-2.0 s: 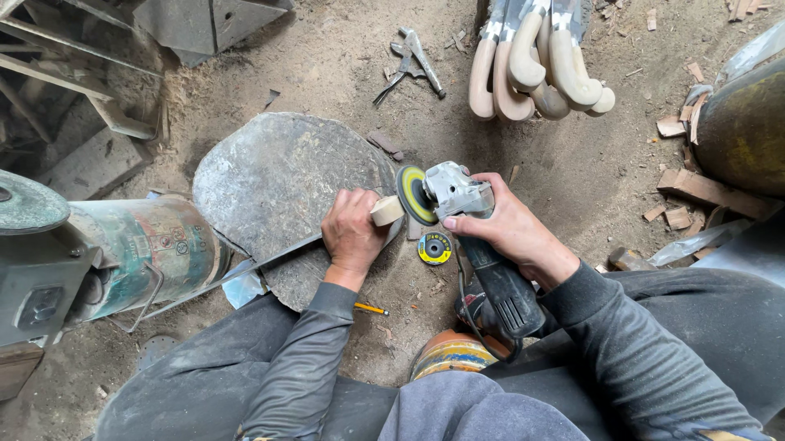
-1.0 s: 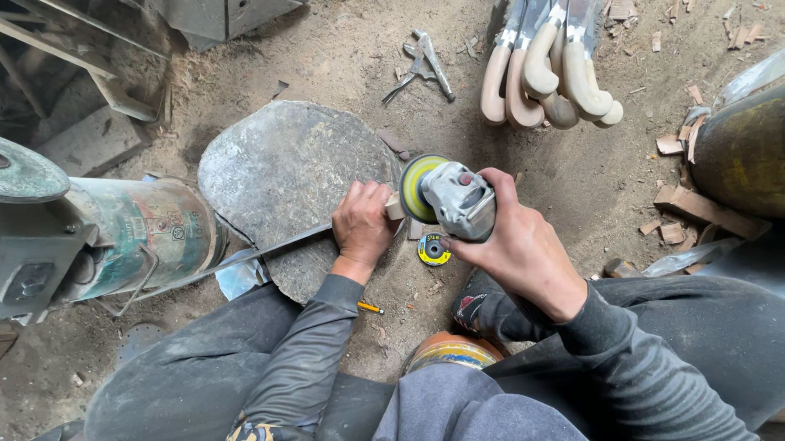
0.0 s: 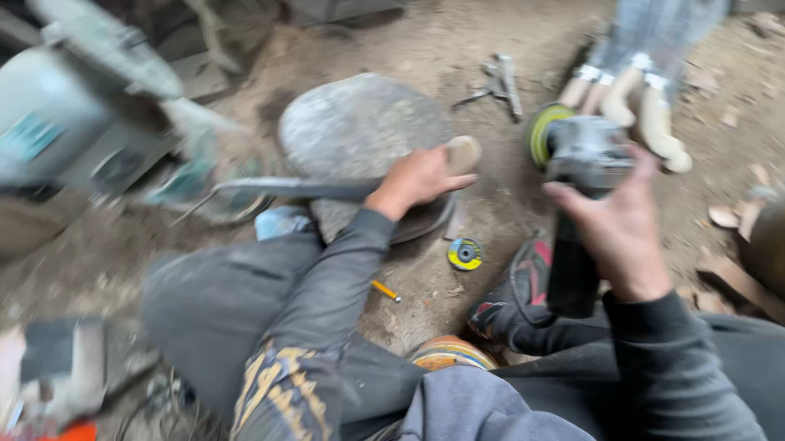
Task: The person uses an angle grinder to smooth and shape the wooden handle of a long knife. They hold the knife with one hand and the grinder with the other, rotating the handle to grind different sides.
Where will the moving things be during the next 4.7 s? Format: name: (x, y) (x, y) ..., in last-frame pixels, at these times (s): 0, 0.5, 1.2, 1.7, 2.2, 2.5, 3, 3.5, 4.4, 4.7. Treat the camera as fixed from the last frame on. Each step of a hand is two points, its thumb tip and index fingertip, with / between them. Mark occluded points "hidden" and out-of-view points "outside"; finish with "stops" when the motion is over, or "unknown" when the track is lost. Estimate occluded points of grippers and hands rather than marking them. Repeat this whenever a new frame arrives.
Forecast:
long knife with curved wooden handle: (343, 190) (355, 190) (257, 179) (369, 124) (363, 80) (352, 54) (347, 61) (345, 66) (406, 204) (465, 253)
angle grinder with yellow sanding disc: (579, 202) (579, 233) (579, 277) (604, 327) (574, 281) (563, 263) (558, 256) (555, 256) (563, 268) (562, 271)
left hand: (468, 178)/(447, 157) (298, 162)/(275, 176) (184, 162)/(183, 162) outside/(306, 49) outside outside outside outside (377, 237)/(384, 199) (467, 285)/(462, 242)

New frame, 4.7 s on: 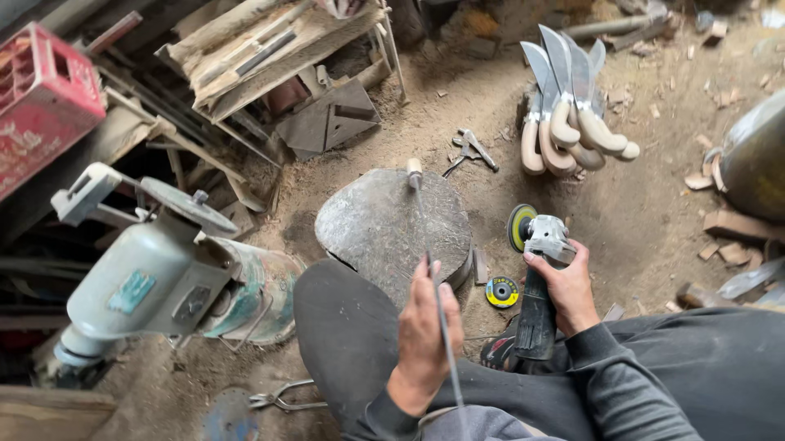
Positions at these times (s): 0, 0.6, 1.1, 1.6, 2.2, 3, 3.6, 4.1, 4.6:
long knife with curved wooden handle: (429, 263) (433, 274) (381, 263) (300, 215) (295, 232) (286, 238) stops
angle grinder with yellow sanding disc: (540, 272) (542, 286) (545, 286) (530, 287) (497, 261) (461, 262) (490, 243) (468, 252) (468, 253)
left hand: (441, 287)/(425, 257) (451, 293)/(432, 271) (384, 272)/(372, 256) (237, 195)/(269, 205) (218, 210)/(247, 225) (215, 214)/(241, 229) (210, 214)/(233, 225) stops
right hand: (530, 257)/(561, 240) (530, 270)/(562, 250) (532, 270)/(563, 252) (512, 281)/(552, 251) (473, 277)/(511, 235) (440, 279)/(477, 234) (467, 255)/(505, 221) (448, 270)/(483, 226) (447, 269)/(484, 228)

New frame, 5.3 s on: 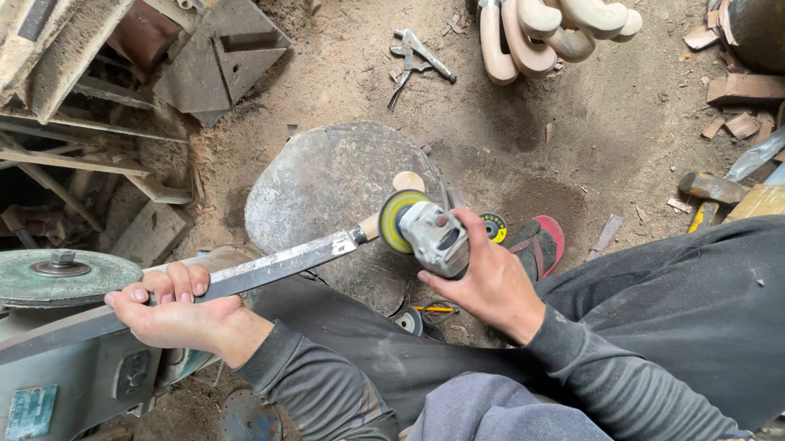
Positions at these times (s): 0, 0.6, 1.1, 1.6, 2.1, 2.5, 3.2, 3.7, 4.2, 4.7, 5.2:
long knife with curved wooden handle: (221, 283) (223, 282) (223, 286) (220, 283) (201, 209) (250, 187) (254, 180) (239, 168) (242, 170) (239, 170) (231, 175)
angle grinder with yellow sanding disc: (444, 249) (478, 219) (432, 260) (474, 222) (495, 192) (494, 192) (481, 214) (484, 182) (475, 222) (489, 182) (487, 190)
left hand: (102, 299)/(141, 299) (105, 298)/(143, 298) (105, 303)/(142, 303) (109, 297)/(144, 297) (167, 210)/(198, 193) (216, 174)/(243, 174) (228, 165)/(252, 167) (214, 153)/(242, 157) (218, 155)/(246, 158) (205, 154)/(237, 159) (195, 160)/(229, 164)
right hand: (425, 279)/(458, 209) (452, 244)/(491, 185) (416, 290)/(445, 218) (449, 246)/(487, 186) (469, 213)/(513, 153) (473, 214)/(510, 151) (465, 242)/(496, 174) (462, 207)/(498, 141) (462, 248)/(490, 180) (464, 206)/(501, 144) (464, 215)/(501, 154)

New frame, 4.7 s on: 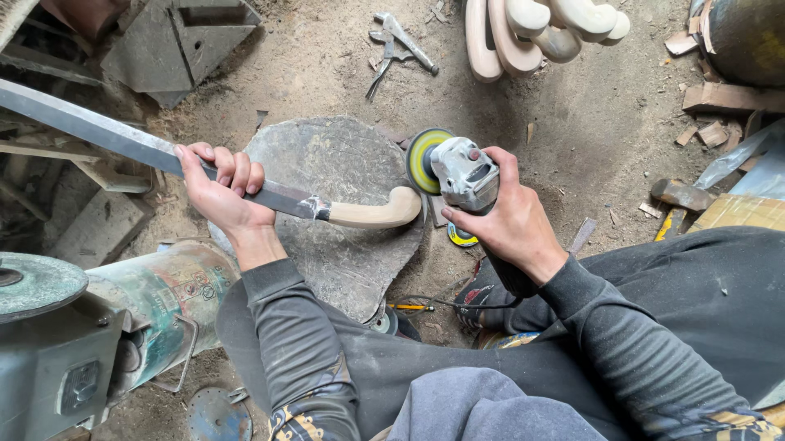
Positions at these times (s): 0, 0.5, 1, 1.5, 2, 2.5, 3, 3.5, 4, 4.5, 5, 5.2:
long knife with curved wooden handle: (208, 170) (198, 176) (204, 226) (208, 240) (206, 252) (208, 256) (210, 253) (202, 249) (197, 248) (279, 230) (336, 242) (349, 237)
angle grinder with yellow sanding disc: (472, 190) (471, 197) (430, 245) (462, 233) (429, 249) (459, 233) (478, 223) (465, 233) (464, 215) (510, 219) (527, 238) (524, 237)
left hand: (169, 152)/(205, 158) (156, 160)/(196, 165) (163, 212)/(205, 211) (160, 229)/(204, 227) (162, 243)/(209, 241) (162, 245)/(206, 241) (161, 243)/(203, 238) (155, 237)/(203, 238) (150, 235)/(201, 236) (251, 238)/(244, 211) (312, 247)/(317, 257) (339, 222)/(353, 242)
right hand: (446, 213)/(486, 150) (447, 223)/(486, 160) (410, 277)/(445, 203) (438, 257)/(478, 196) (412, 285)/(446, 209) (433, 263)/(471, 196) (449, 251)/(490, 189) (442, 258)/(480, 193) (445, 242)/(485, 179) (485, 210)/(538, 166) (502, 229)/(553, 183) (501, 228)/(552, 181)

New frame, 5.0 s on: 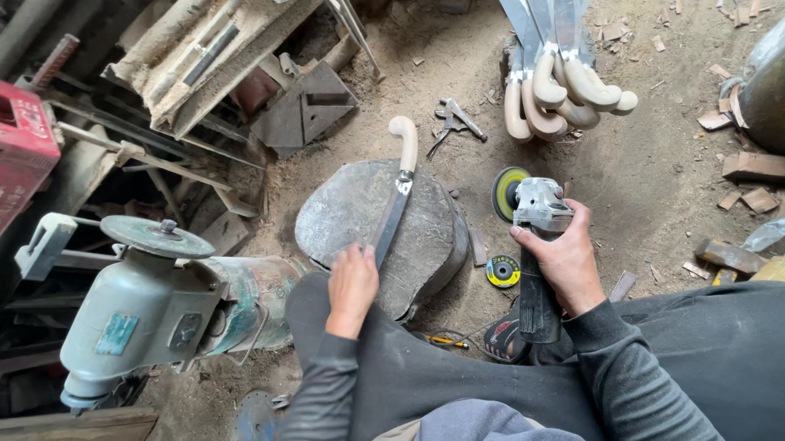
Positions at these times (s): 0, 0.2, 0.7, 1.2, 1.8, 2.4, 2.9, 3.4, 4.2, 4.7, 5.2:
long knife with curved wooden handle: (380, 245) (391, 244) (418, 194) (398, 196) (361, 271) (374, 312) (374, 306) (371, 306) stops
angle grinder with yellow sanding disc: (540, 245) (537, 245) (534, 249) (529, 252) (526, 244) (477, 247) (478, 240) (498, 229) (501, 229) (478, 241) (490, 231)
left hand: (361, 245)/(363, 256) (385, 231)/(394, 248) (401, 178)/(419, 191) (383, 175)/(400, 189) (356, 265)/(358, 299) (357, 329)/(373, 355) (357, 328)/(370, 352) (353, 328)/(364, 354) (353, 331)/(364, 355) stops
right hand: (516, 233)/(564, 202) (516, 232)/(564, 201) (513, 233)/(559, 202) (508, 235)/(554, 204) (502, 235)/(548, 199) (463, 268)/(490, 214) (463, 262)/(493, 210) (478, 247)/(515, 204) (481, 247)/(520, 205) (463, 265)/(493, 210) (473, 252)/(508, 204)

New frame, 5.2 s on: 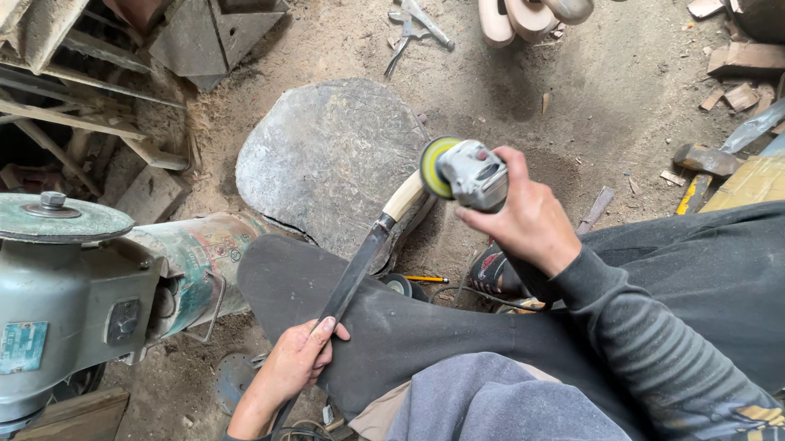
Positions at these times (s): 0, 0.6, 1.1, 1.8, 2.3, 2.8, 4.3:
long knife with curved wooden handle: (346, 287) (346, 292) (354, 289) (358, 289) (357, 289) (358, 301) (172, 208)
angle grinder with yellow sanding disc: (480, 186) (467, 205) (458, 210) (465, 205) (512, 177) (482, 193) (557, 175)
left hand: (329, 320)/(344, 341) (328, 323)/(342, 345) (335, 325)/(354, 350) (339, 326)/(359, 349) (339, 328)/(362, 352) (343, 338)/(368, 361) (191, 204)/(228, 181)
right hand: (461, 213)/(500, 149) (453, 234)/(485, 167) (447, 241)/(477, 172) (451, 233)/(483, 166) (482, 194)/(532, 143) (463, 215)/(508, 156) (520, 179)/(592, 119)

